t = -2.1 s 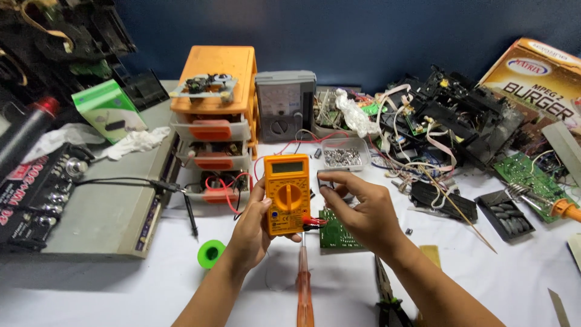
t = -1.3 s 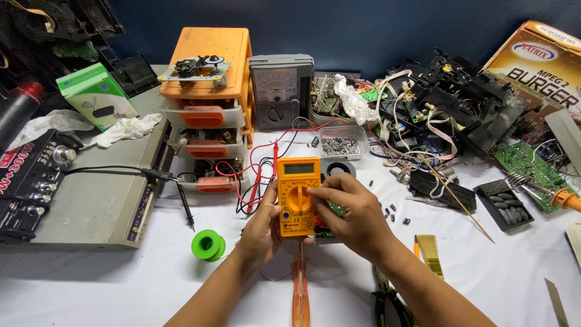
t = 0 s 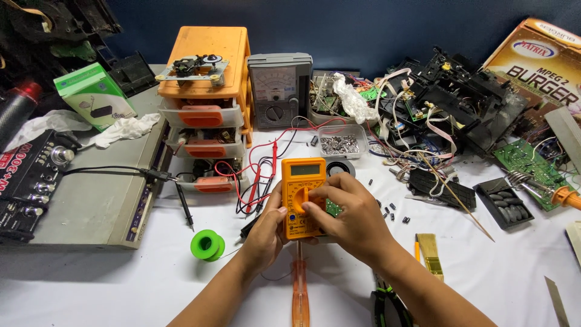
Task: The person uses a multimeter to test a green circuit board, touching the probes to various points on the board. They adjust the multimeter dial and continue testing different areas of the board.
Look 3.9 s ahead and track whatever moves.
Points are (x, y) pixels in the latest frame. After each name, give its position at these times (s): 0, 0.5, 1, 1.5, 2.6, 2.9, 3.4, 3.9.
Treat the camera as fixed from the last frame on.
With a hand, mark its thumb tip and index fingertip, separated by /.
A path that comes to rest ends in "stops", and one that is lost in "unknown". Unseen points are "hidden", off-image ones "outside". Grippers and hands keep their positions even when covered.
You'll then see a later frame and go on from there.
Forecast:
orange digital multimeter: (304, 197) (304, 198) (306, 207) (298, 213) (292, 196) (283, 185) (284, 110) (279, 111)
left hand: (288, 209)/(301, 178) (299, 220)/(296, 178) (296, 232)/(298, 180) (287, 233)/(299, 181) (281, 223)/(281, 170) (273, 211)/(263, 159) (258, 205)/(255, 192) (256, 209)/(249, 202)
right hand: (307, 205)/(312, 195) (306, 207)/(311, 195) (309, 210)/(301, 208) (299, 217)/(302, 222) (304, 183)/(296, 148) (289, 178)/(283, 140) (297, 112)/(290, 76) (286, 103)/(282, 83)

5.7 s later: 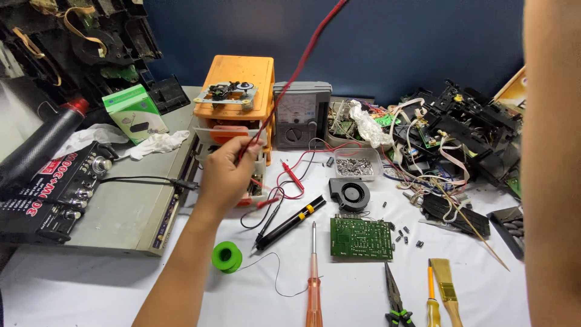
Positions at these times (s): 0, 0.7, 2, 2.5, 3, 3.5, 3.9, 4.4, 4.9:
orange digital multimeter: hidden (314, 107) (285, 140) stops
red multimeter probe: hidden (279, 263) (309, 289) (329, 274) (360, 220) (387, 199) (421, 198) (442, 195) (401, 208)
black multimeter probe: hidden (275, 291) (304, 279) (321, 268) (354, 237) (328, 207) (309, 202) (301, 189) (316, 197)
left hand: (257, 148)/(266, 146) (244, 174)/(259, 181) (289, 213)/(294, 212) (292, 207)/(298, 208) (350, 207)/(348, 186) (329, 197)/(336, 202) (310, 200)/(319, 198) (304, 198)/(305, 188) (328, 206)/(321, 194)

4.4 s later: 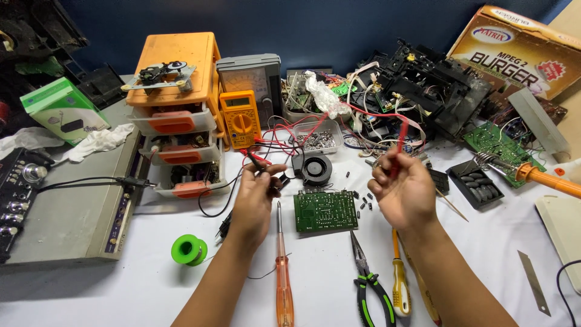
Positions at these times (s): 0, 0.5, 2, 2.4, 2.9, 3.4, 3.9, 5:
red multimeter probe: (398, 154) (361, 172) (358, 177) (358, 178) (357, 178) (357, 178) (364, 176) (356, 180)
black multimeter probe: (260, 167) (276, 172) stops
left hand: (264, 175)/(264, 166) (288, 180)/(281, 169) stops
right hand: (399, 155)/(390, 155) (354, 181)/(348, 173) (352, 185)/(349, 178) (351, 185)/(349, 178) (351, 185)/(348, 179) (350, 185)/(348, 179) (354, 183)/(353, 177) (345, 189)/(345, 182)

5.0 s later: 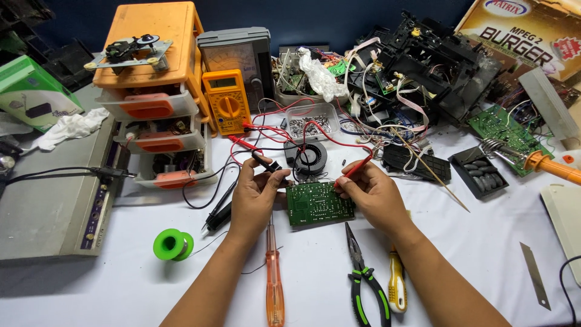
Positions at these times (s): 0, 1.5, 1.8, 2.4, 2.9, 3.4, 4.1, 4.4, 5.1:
red multimeter probe: (353, 170) (353, 171) (354, 171) (356, 174) (352, 177) (352, 178) (351, 178) (353, 179) (344, 186)
black multimeter probe: (267, 164) (266, 164) (267, 165) (266, 164) (266, 164) (265, 164) (267, 165) (270, 171) (291, 183)
left hand: (283, 172)/(273, 161) (283, 171)/(274, 163) (283, 172)/(274, 163) (283, 172)/(274, 162) (282, 172)/(273, 162) (283, 172)/(274, 162) (284, 172)/(275, 163) (288, 179)/(278, 168) (306, 193)/(298, 180)
right hand: (341, 179)/(341, 172) (340, 182)/(341, 174) (341, 181)/(341, 175) (341, 186)/(343, 180) (340, 189)/(341, 182) (341, 190)/(341, 183) (340, 190)/(339, 183) (339, 189)/(339, 180) (332, 197)/(331, 187)

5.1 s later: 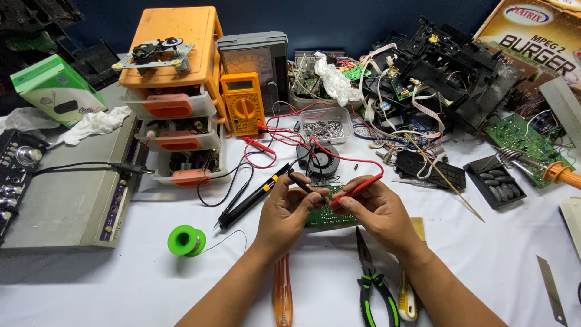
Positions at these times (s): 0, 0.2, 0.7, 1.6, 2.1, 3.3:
red multimeter probe: (356, 190) (358, 188) (368, 180) (369, 175) (369, 176) (363, 180)
black multimeter probe: (303, 185) (302, 185) (287, 176) (276, 165) stops
left hand: (317, 195)/(310, 182) (316, 193)/(308, 180) (301, 183)/(293, 170) (291, 174)/(280, 162) (297, 176)/(288, 164) (295, 175)/(285, 165)
right hand: (343, 201)/(343, 191) (345, 198)/(345, 188) (357, 188)/(358, 179) (358, 185)/(358, 176) (356, 186)/(356, 178) (351, 191)/(352, 185)

